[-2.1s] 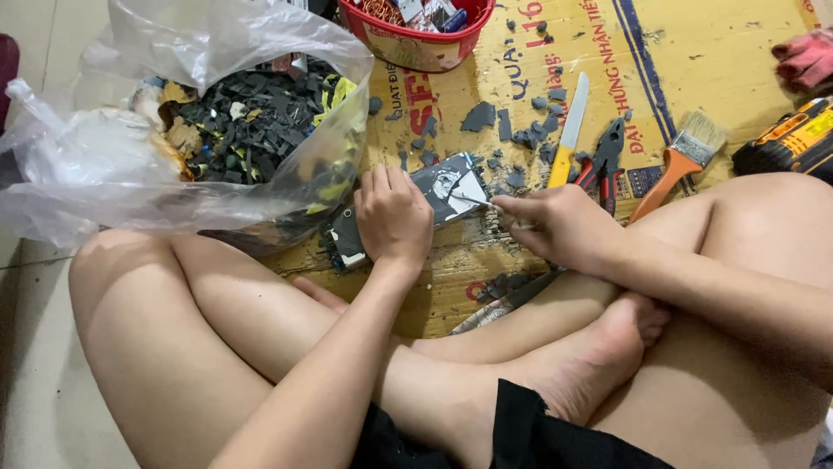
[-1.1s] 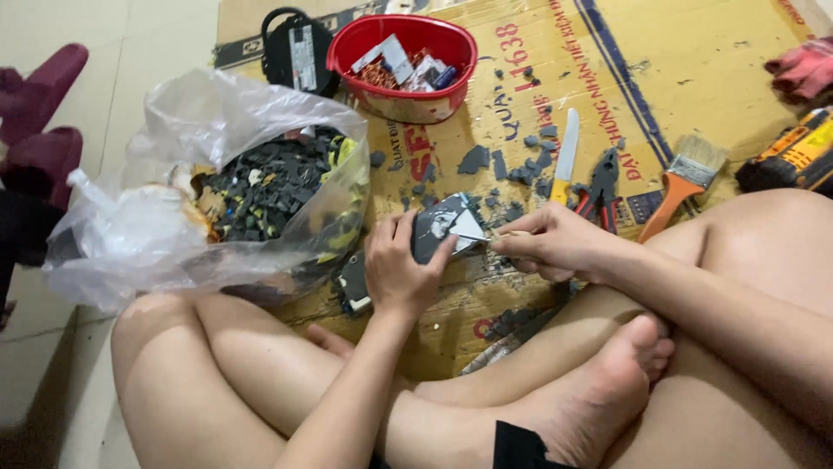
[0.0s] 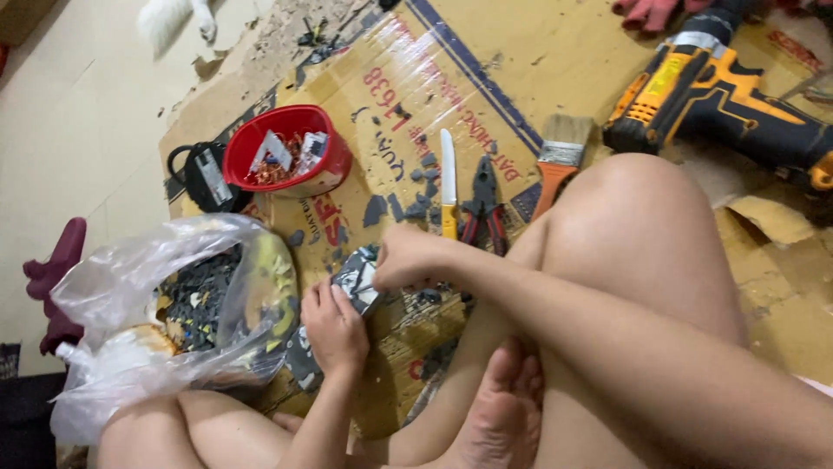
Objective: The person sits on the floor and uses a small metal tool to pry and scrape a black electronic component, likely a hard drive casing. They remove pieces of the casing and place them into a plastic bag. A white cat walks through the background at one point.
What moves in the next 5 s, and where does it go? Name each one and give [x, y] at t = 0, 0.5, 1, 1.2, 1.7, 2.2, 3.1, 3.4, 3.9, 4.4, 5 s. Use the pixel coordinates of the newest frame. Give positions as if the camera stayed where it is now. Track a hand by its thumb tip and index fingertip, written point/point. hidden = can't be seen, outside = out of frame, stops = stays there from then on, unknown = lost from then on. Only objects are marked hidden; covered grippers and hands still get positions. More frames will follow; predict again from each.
small flathead screwdriver: [375, 266] hidden hidden hidden [409, 291] [375, 302] [387, 283] [389, 229] [414, 263] [405, 267] [406, 273]
rectangular black-coated electronic module: [336, 313] [338, 316] [357, 297] [352, 310] [340, 320] [346, 314] [342, 328] [343, 329] [361, 329] [344, 337] [355, 331]
left hand: [337, 290]/[333, 276] [369, 286]/[343, 270] [372, 271]/[358, 265] [372, 267]/[356, 262] [323, 270]/[330, 277] [382, 310]/[349, 273] [334, 280]/[349, 284] [349, 289]/[351, 289] [401, 267]/[394, 270] [381, 281]/[379, 279] [387, 283]/[389, 274]
right hand: [392, 285]/[392, 296] [395, 292]/[396, 281] [419, 289]/[419, 282] [425, 303]/[426, 292] [437, 314]/[445, 298] [381, 324]/[382, 296] [391, 299]/[393, 285] [394, 243]/[399, 229] [417, 285]/[416, 254] [413, 287]/[407, 257] [409, 293]/[406, 261]

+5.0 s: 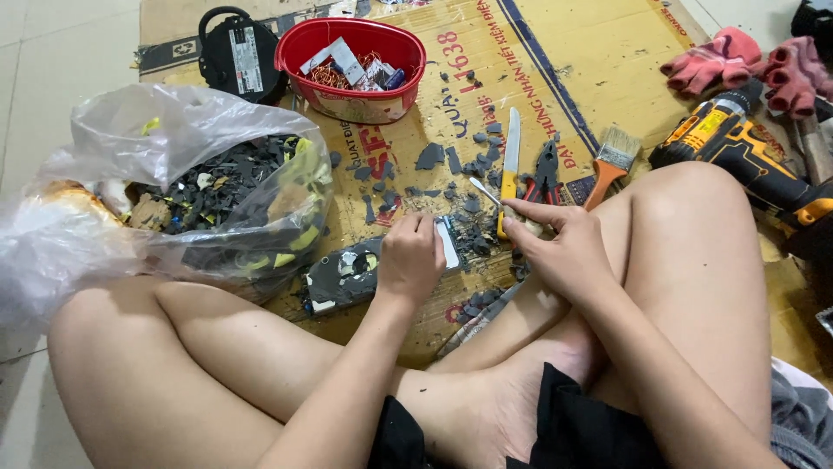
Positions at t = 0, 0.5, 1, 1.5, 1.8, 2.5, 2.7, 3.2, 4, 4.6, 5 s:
small flathead screwdriver: [505, 210] [468, 238] [470, 239] [491, 207] [467, 248] [447, 264] [445, 261] [438, 262] [432, 258] [441, 247] [437, 258]
rectangular black-coated electronic module: [383, 264] [381, 264] [379, 268] [378, 265] [382, 247] [373, 261] stops
left hand: [432, 227]/[433, 220] [425, 225]/[429, 216] [434, 223]/[437, 222] [387, 191]/[391, 192] [378, 211]/[380, 210] [375, 218]/[374, 227] [371, 217]/[375, 223] [376, 215]/[376, 219] [395, 215]/[386, 220] [421, 219]/[402, 217] [423, 222]/[400, 214]
right hand: [505, 228]/[505, 200] [478, 253]/[469, 234] [475, 253]/[464, 231] [492, 222]/[489, 199] [483, 262]/[471, 247] [453, 276]/[448, 259] [450, 273]/[447, 258] [441, 275]/[437, 266] [432, 271]/[428, 252] [440, 255]/[447, 247] [429, 268]/[438, 259]

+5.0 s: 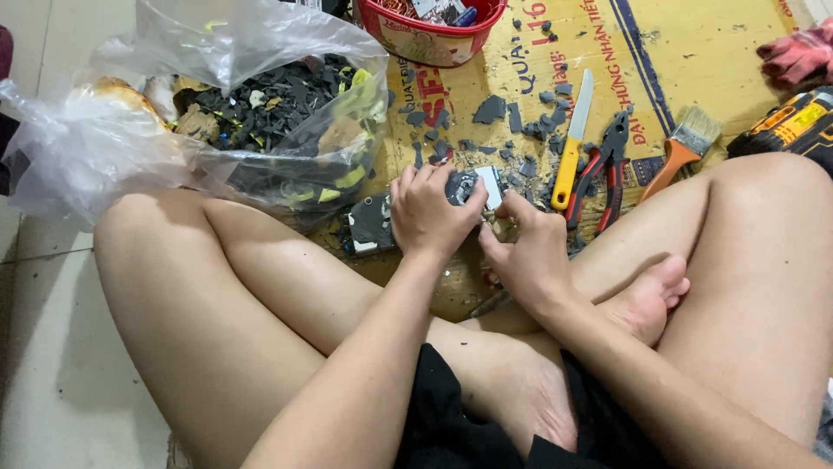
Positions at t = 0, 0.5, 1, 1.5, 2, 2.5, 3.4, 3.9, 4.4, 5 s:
small flathead screwdriver: [496, 221] [524, 218] [518, 226] [507, 222] [514, 186] [542, 192] [537, 180] [508, 223] [480, 215] [479, 218]
rectangular black-coated electronic module: [424, 211] [435, 208] [438, 207] [436, 208] [432, 218] [435, 214] [432, 210] [440, 206] [436, 210] [443, 207]
left hand: [482, 184]/[456, 173] [458, 168]/[455, 169] [460, 171]/[452, 177] [461, 176]/[450, 179] [472, 189]/[460, 189] [506, 190]/[474, 179] [470, 183]/[462, 190] [454, 169]/[454, 167] [454, 171]/[453, 177] [474, 175]/[474, 169]
right hand: [485, 230]/[496, 223] [516, 213]/[519, 215] [514, 235]/[517, 223] [510, 234]/[503, 225] [515, 183]/[502, 198] [542, 207]/[547, 199] [532, 190]/[535, 187] [496, 221]/[485, 217] [475, 220]/[460, 251] [478, 222]/[459, 250]

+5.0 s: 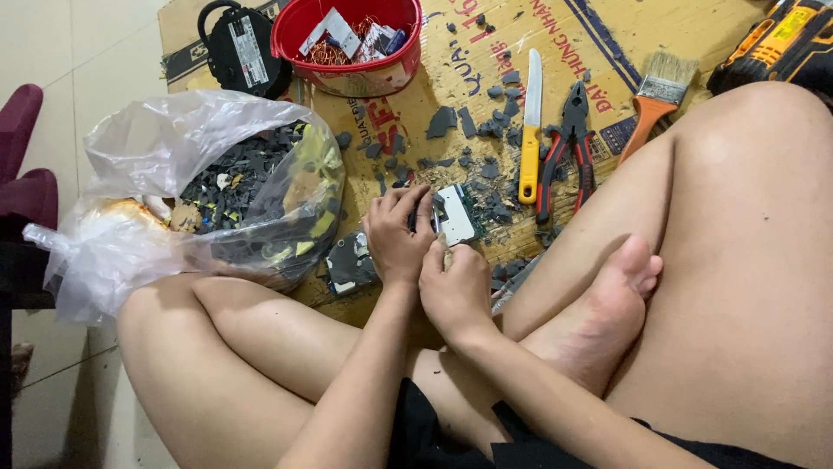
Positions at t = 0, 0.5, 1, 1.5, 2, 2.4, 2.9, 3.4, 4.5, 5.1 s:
left hand: [431, 195]/[430, 189] [426, 190]/[421, 207] [464, 194]/[420, 198] [461, 201]/[423, 205] [457, 196]/[420, 216] [457, 198]/[424, 206] [455, 186]/[425, 208] [486, 201]/[421, 191] [458, 188]/[427, 198] [459, 193]/[428, 201]
right hand: [438, 246]/[433, 275] [438, 243]/[434, 272] [437, 253]/[436, 267] [435, 273]/[446, 263] [437, 333]/[439, 337] [449, 321]/[452, 330] [448, 317]/[450, 328] [467, 337]/[457, 331] [448, 314]/[445, 316] [453, 315]/[448, 323]

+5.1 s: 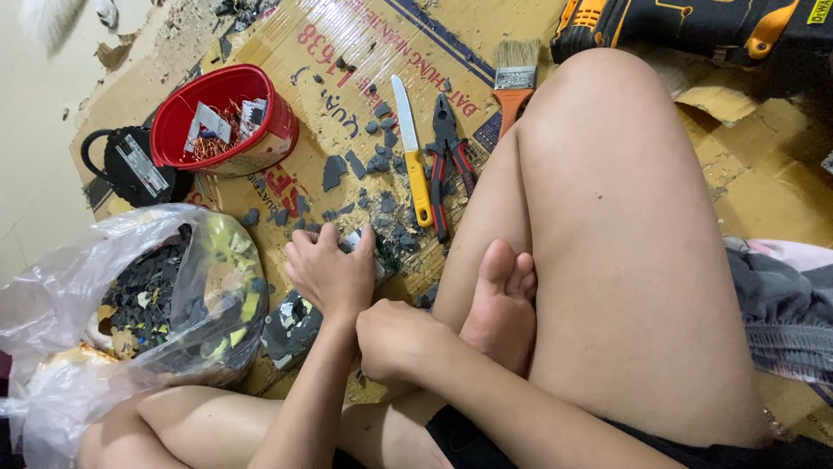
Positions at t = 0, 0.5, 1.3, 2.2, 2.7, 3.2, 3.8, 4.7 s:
small flathead screwdriver: hidden hidden hidden [369, 346] [374, 343] [388, 351] [372, 297] [367, 279]
rectangular black-coated electronic module: [325, 298] [330, 303] [326, 304] [333, 321] [329, 311] [332, 306] [349, 298] [340, 302]
left hand: [368, 228]/[341, 247] [371, 238]/[345, 251] [366, 232]/[349, 253] [358, 213]/[358, 224] [378, 319]/[345, 257] [367, 316]/[344, 266] [339, 268]/[341, 261] [324, 269]/[327, 267]
right hand: [382, 353]/[384, 360] [395, 363]/[398, 361] [385, 356]/[393, 350] [369, 361]/[398, 359] [367, 365]/[402, 347] [395, 369]/[420, 358] [373, 314]/[376, 289] [374, 290]/[374, 275]

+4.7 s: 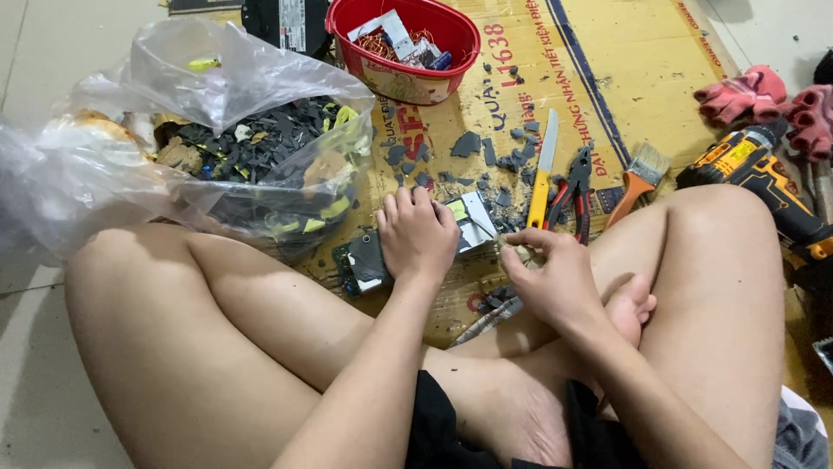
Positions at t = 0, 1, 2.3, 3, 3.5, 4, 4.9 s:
small flathead screwdriver: [502, 241] [503, 231] [502, 235] [509, 218] [509, 218] [507, 214] [473, 193]
right hand: [510, 254]/[504, 242] [502, 244]/[497, 237] [510, 243]/[510, 231] [513, 226]/[508, 218] [510, 227]/[506, 223] [509, 226]/[505, 219] [461, 194]/[466, 191]

